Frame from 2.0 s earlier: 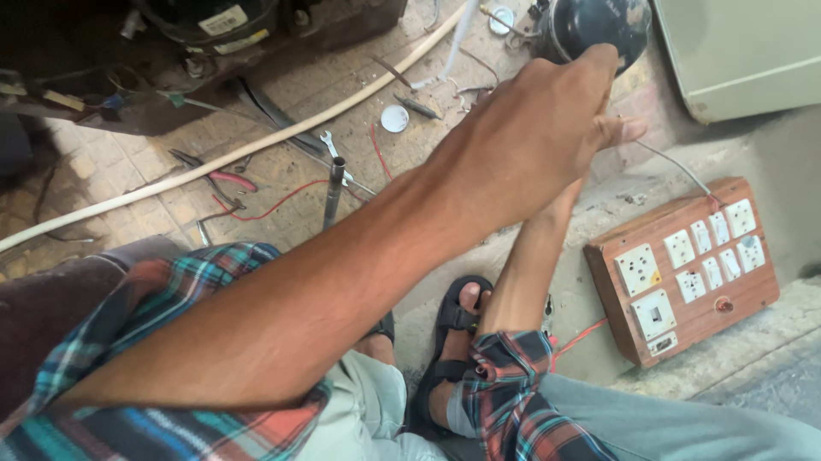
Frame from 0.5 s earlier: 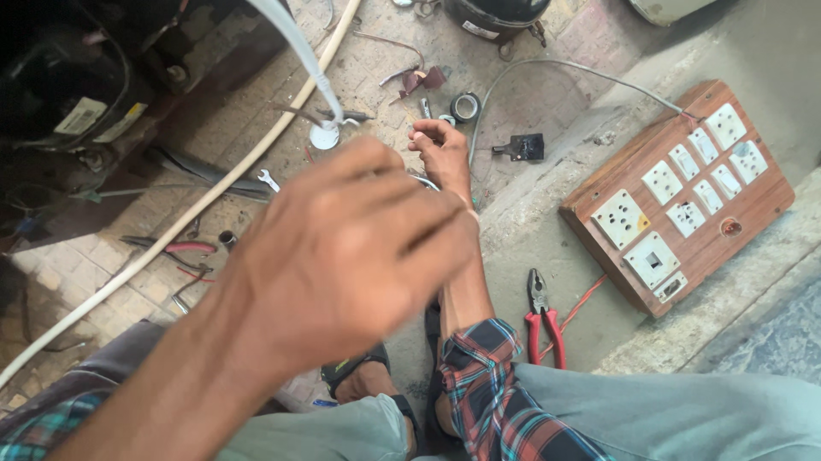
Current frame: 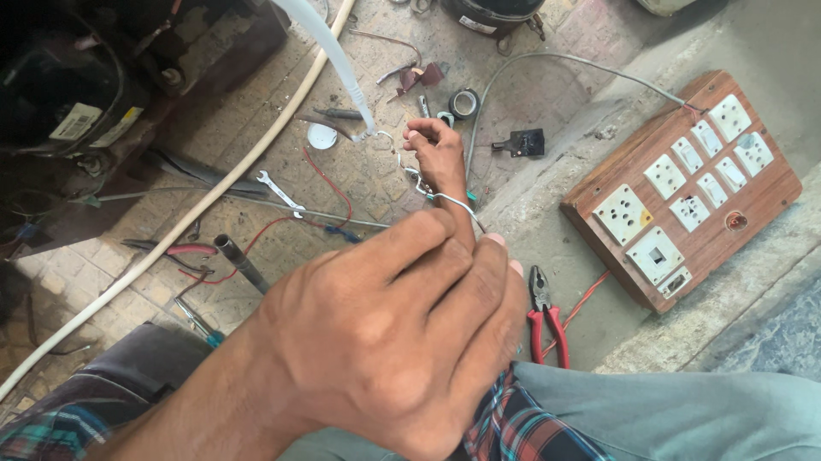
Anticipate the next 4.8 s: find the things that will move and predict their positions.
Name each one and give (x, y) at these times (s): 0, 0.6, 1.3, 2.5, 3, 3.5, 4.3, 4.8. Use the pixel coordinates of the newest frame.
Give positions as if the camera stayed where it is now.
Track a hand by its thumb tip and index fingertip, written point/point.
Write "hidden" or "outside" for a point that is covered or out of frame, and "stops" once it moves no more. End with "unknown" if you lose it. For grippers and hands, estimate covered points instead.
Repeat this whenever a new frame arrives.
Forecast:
thin capillary tube with white sleeve: (421, 187) (419, 187) (412, 177) (329, 148) (301, 138) (291, 107) (368, 173) (406, 196)
left hand: (485, 324)/(509, 259) (485, 280)/(485, 261) (468, 289)/(486, 244) (468, 263)/(435, 249) (433, 231)/(417, 216) (379, 174)/(376, 155) (353, 165)/(356, 163) (400, 222)/(414, 189)
right hand: (413, 134)/(411, 126) (411, 136)/(410, 128) (406, 137)/(406, 129) (401, 139)/(402, 132) (430, 152)/(404, 127) (397, 166)/(373, 157) (381, 180)/(362, 184) (413, 183)/(386, 181)

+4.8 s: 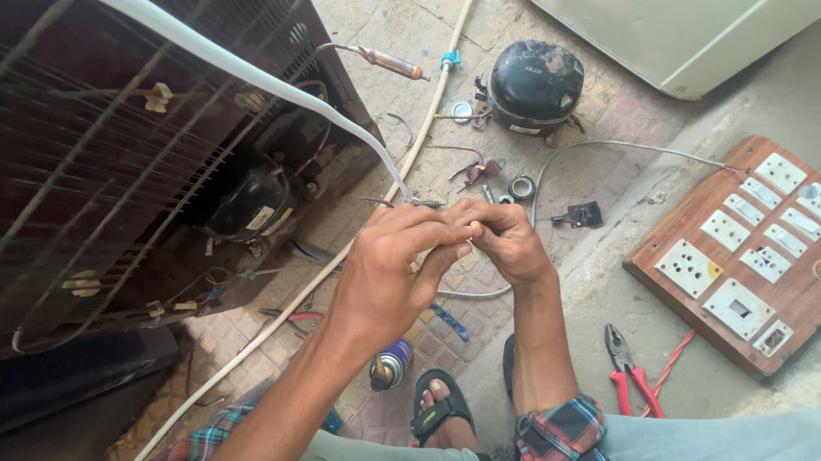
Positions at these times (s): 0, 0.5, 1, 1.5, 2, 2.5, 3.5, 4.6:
thin capillary tube with white sleeve: (467, 239) (471, 235) (474, 237) (470, 237) (478, 169) (480, 100) (455, 82) (429, 81)
left hand: (462, 252)/(469, 230) (473, 256)/(475, 236) (476, 256)/(476, 239) (474, 247)/(469, 235) (471, 149)/(469, 159) (465, 81)/(472, 96) (445, 75)/(452, 84) (383, 61)/(398, 47)
right hand: (472, 232)/(453, 233) (476, 236)/(457, 233) (476, 241)/(456, 235) (470, 240)/(449, 237) (486, 181)/(458, 181) (497, 97)/(480, 120) (467, 79)/(470, 113) (436, 82)/(434, 92)

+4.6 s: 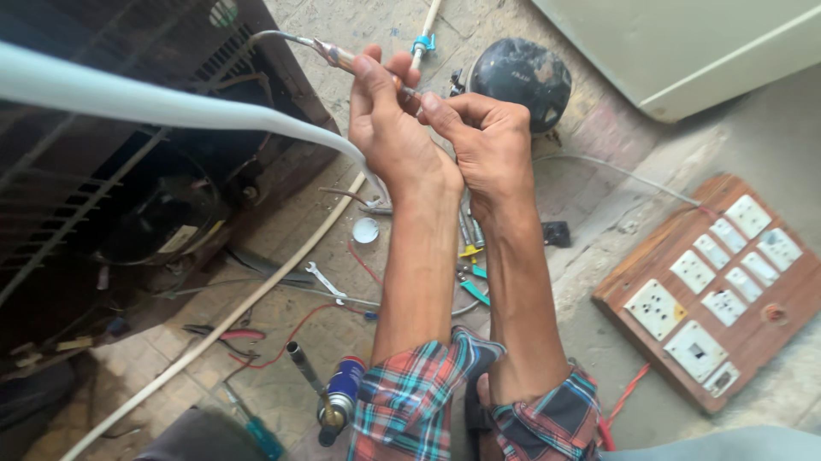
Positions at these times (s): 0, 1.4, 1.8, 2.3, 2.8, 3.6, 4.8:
copper filter drier: (363, 69) (366, 70) (369, 73) (356, 76) (339, 118) (339, 118) (405, 79)
thin capillary tube with white sleeve: (417, 96) (423, 107) (416, 110) (430, 193) (452, 184) (452, 199) (485, 195)
left hand: (359, 62)/(378, 44) (370, 66)/(388, 51) (378, 71)/(392, 59) (360, 77)/(388, 68) (445, 192)/(444, 183) (467, 197)/(459, 211) (395, 78)/(428, 97)
right hand: (425, 99)/(421, 109) (431, 106)/(421, 113) (426, 104)/(420, 115) (421, 105)/(420, 132) (415, 121)/(414, 139) (420, 126)/(406, 124) (493, 168)/(485, 160)

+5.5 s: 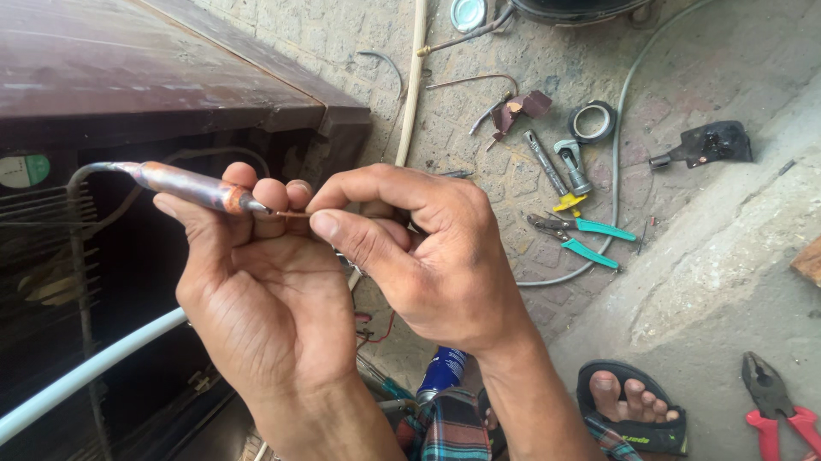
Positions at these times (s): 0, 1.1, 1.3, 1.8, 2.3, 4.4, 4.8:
red-handled combination pliers: (779, 412) (779, 412) (779, 412) (779, 412) (779, 412) (755, 458) (732, 456)
copper filter drier: (194, 187) (203, 171) (204, 164) (234, 139) (236, 121) hidden hidden
thin capillary tube with white sleeve: (346, 260) (360, 203) (352, 195) (355, 167) (336, 155) hidden (379, 272)
left hand: (151, 206)/(225, 194) (144, 203)/(215, 158) (126, 186)/(197, 133) (161, 164)/(224, 126) (159, 155)/(216, 121) outside/(312, 431) outside/(320, 446)
right hand: (323, 220)/(322, 202) (313, 208)/(319, 203) (294, 209)/(305, 205) (298, 184)/(307, 183) (264, 184)/(280, 178) outside (701, 454)/(743, 431)

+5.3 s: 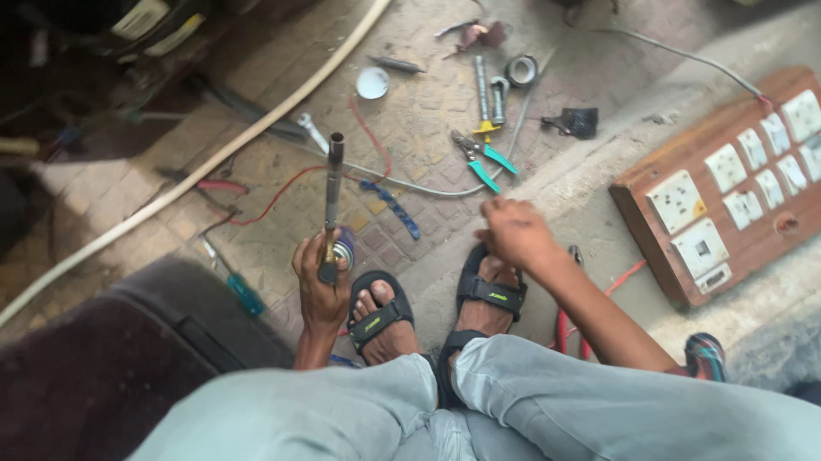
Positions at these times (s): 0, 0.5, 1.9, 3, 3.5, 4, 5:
gas torch with blue canister: (331, 243) (335, 233) (288, 281) (318, 254) (332, 253) (357, 243) (378, 239)
metal gas lighter with yellow plunger: (484, 99) (484, 99) (484, 99) (484, 99) (484, 99) (480, 133) (547, 128)
left hand: (346, 259)/(321, 236) (363, 241)/(347, 232) (339, 255)/(326, 249) (361, 250)/(346, 247) (369, 250)/(354, 245) (378, 249)/(364, 241) (383, 253)/(366, 244)
right hand: (479, 233)/(488, 212) (456, 276)/(465, 262) outside (474, 174)/(473, 160) (478, 154)/(476, 150) (488, 154)/(491, 149) (650, 102)/(588, 106)

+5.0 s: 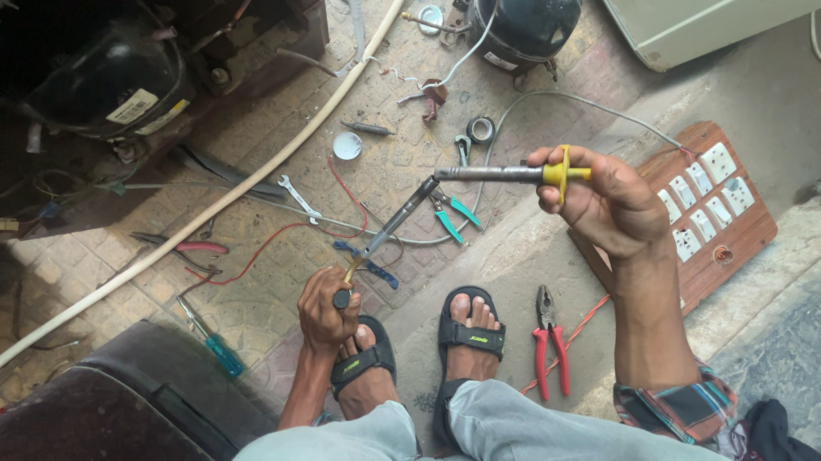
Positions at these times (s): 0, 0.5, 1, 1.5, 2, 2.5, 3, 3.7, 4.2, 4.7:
red-handled combination pliers: (549, 333) (549, 333) (549, 333) (549, 333) (549, 333) (549, 333) (560, 325) (605, 223) (592, 50) (576, 28)
gas torch with blue canister: (350, 274) (353, 275) (349, 274) (351, 274) (352, 274) (343, 285) (332, 274) (299, 182) (290, 161) (288, 161)
metal gas lighter with yellow plunger: (516, 174) (517, 177) (588, 191) (472, 232) (409, 192) stops
left hand: (361, 292)/(344, 282) (361, 296)/(345, 285) (358, 289)/(343, 282) (357, 292)/(345, 283) (358, 292)/(344, 286) (346, 301)/(332, 288) (335, 292)/(318, 281) (297, 201)/(276, 202) (296, 179)/(267, 180) (294, 178)/(265, 177)
right hand: (606, 159)/(554, 159) (602, 161)/(572, 168) (654, 227)/(622, 199) (475, 248)/(475, 225) (444, 260)/(448, 224) (560, 337)/(581, 331) (541, 349)/(574, 329) (587, 271)/(581, 238) (620, 118)/(610, 68) (620, 96)/(601, 49)

